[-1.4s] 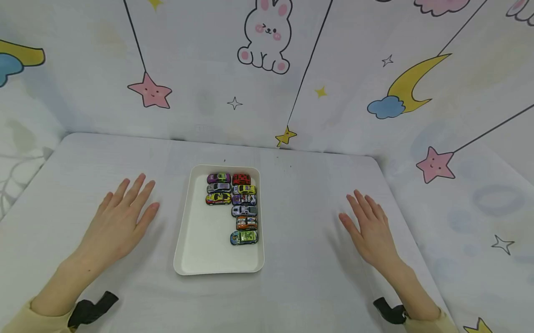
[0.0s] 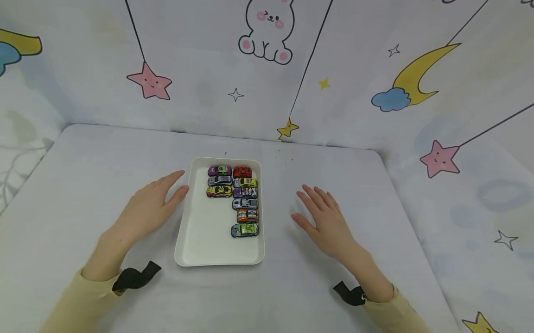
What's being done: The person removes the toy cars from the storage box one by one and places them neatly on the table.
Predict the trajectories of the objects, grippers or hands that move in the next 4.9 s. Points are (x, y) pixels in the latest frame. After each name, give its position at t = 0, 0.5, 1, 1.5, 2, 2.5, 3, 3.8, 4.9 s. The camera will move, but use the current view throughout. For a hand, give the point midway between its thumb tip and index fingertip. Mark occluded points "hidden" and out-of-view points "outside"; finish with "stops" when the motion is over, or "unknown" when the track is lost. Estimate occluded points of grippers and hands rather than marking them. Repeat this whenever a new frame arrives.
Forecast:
green and blue toy car: (245, 230) (245, 230) (245, 230) (244, 230) (245, 231) (245, 232) (245, 228) (279, 194) (292, 183)
left hand: (185, 180) (189, 186) (189, 191) (189, 192) (191, 185) (195, 168) stops
right hand: (297, 206) (267, 210) (250, 226) (244, 234) (246, 235) (246, 235) (248, 230) (281, 198) (295, 184)

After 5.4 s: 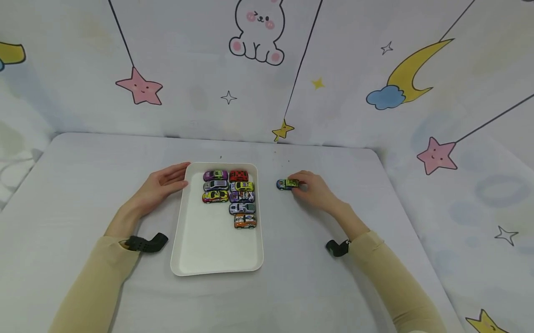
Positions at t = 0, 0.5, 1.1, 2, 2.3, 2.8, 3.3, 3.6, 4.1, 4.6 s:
right hand: (292, 185) (292, 184) (284, 178) (254, 209) (249, 221) (247, 223) (246, 227) stops

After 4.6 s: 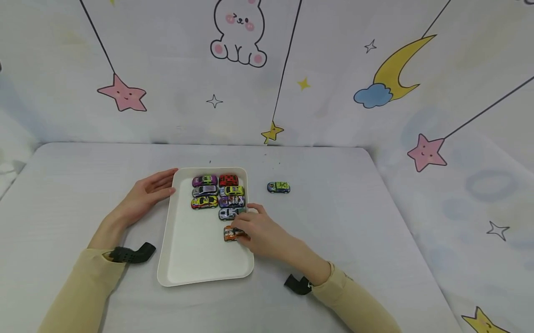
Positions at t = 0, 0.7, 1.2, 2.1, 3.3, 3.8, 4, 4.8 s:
orange and white toy car: (234, 233) (232, 231) (244, 223) (281, 203) (280, 202) (281, 199) stops
right hand: (234, 235) (233, 233) (246, 224) (283, 205) (290, 203) (290, 201) (290, 200) (290, 188)

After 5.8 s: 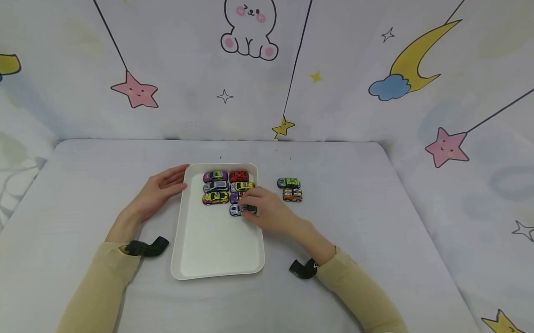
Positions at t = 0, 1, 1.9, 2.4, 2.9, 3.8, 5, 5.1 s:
silver-white toy car: (243, 210) (243, 213) (241, 215) (245, 210) (256, 207) (278, 206) (290, 209) (291, 209)
right hand: (242, 211) (242, 216) (241, 218) (246, 213) (256, 209) (280, 209) (292, 211) (293, 211)

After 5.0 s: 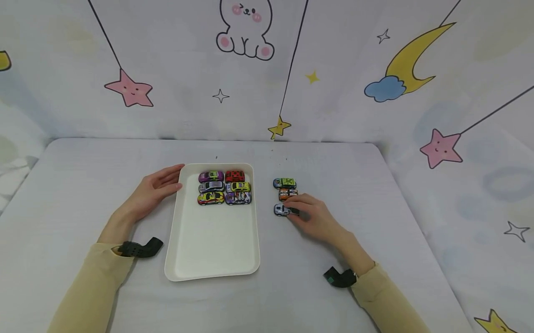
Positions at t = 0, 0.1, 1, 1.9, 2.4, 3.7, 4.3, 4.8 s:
right hand: (288, 212) (289, 212) (291, 209) (292, 207) (280, 199) (236, 203) stops

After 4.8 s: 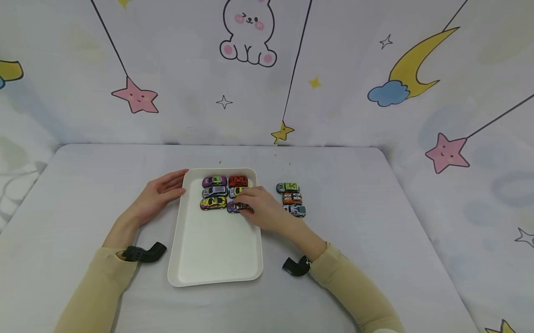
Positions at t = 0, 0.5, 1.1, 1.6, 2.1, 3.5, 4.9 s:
purple and white toy car: (239, 207) (239, 208) (239, 207) (243, 198) (268, 195) (312, 188) (313, 189)
right hand: (237, 208) (237, 209) (237, 209) (243, 201) (269, 198) (315, 188) (313, 188)

